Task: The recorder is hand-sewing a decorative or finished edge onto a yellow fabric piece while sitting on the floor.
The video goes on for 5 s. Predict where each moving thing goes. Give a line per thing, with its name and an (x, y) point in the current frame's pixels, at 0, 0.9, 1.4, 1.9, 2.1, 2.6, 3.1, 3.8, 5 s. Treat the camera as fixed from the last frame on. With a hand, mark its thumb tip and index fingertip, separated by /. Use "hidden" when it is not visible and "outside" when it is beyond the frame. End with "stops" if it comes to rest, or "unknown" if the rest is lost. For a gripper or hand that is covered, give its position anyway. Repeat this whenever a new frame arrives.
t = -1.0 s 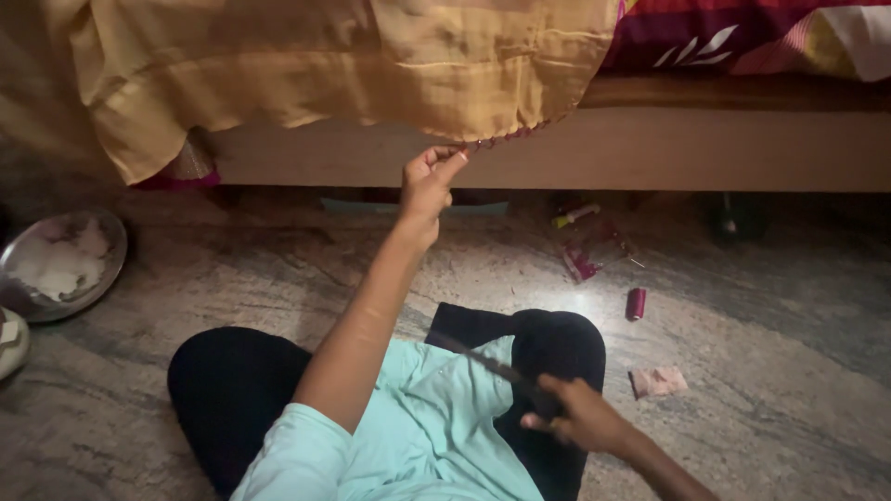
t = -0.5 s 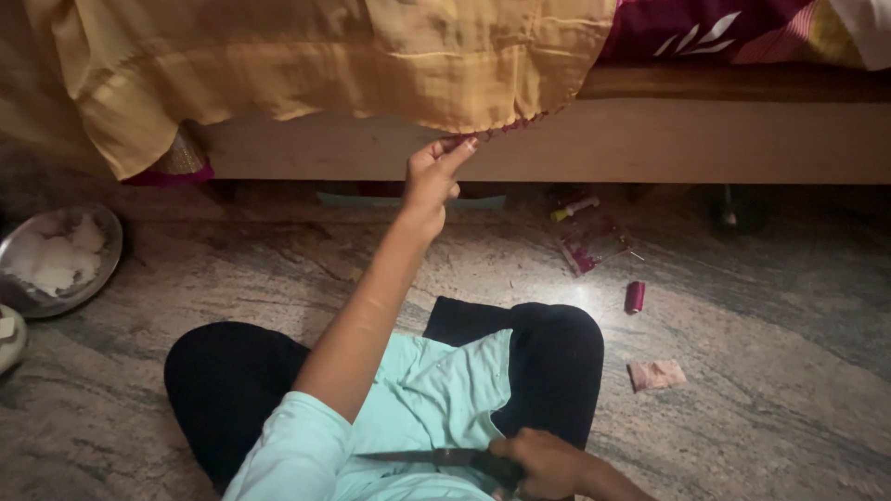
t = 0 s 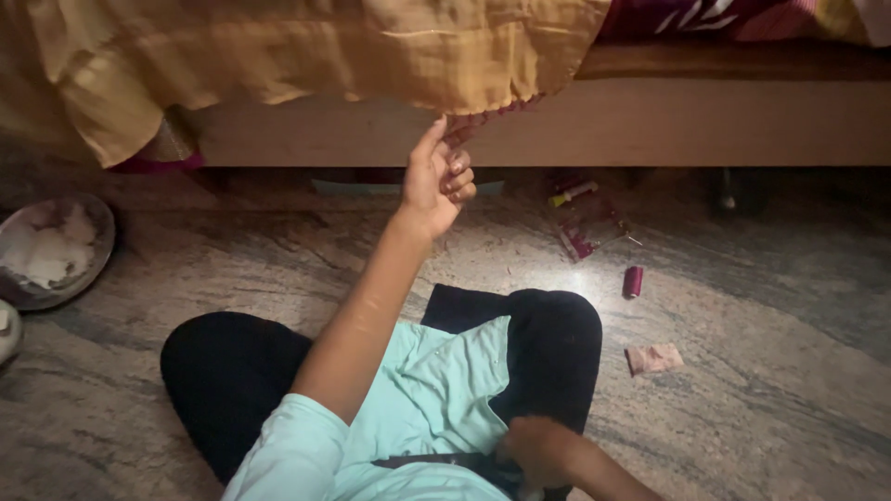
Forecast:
black-handled scissors: (476, 462) (473, 436) stops
pink thread spool: (633, 281) (633, 281) (633, 281) (633, 281) (638, 282) (645, 248) (565, 240) (587, 275) (518, 237)
left hand: (441, 117)/(474, 132) (466, 177)/(480, 185) (463, 178)/(470, 182) (460, 178)/(465, 180) (459, 184)/(465, 187) (491, 193)/(495, 192) (545, 246)/(561, 242) (514, 283)/(523, 291) (521, 249)/(525, 235)
right hand: (529, 495)/(504, 462) (593, 301)/(590, 301) (627, 352)/(638, 350) (645, 288)/(643, 299) (630, 296)/(635, 297) (643, 239)/(659, 242) (576, 249)/(555, 228) (610, 283)/(601, 271) (537, 294)/(529, 290)

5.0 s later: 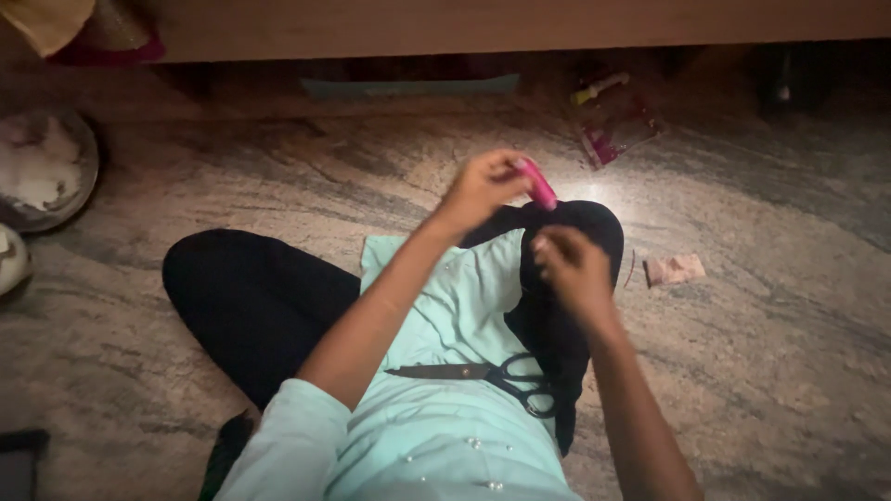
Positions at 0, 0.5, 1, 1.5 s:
pink thread spool: (537, 185) (444, 142) (418, 144) (514, 173)
left hand: (533, 188)/(537, 172) (437, 140)/(439, 125) (410, 139)/(415, 126) (515, 174)/(523, 149)
right hand: (549, 236)/(540, 232) (560, 211)/(557, 211) (640, 119)/(653, 101) (496, 189)/(507, 145)

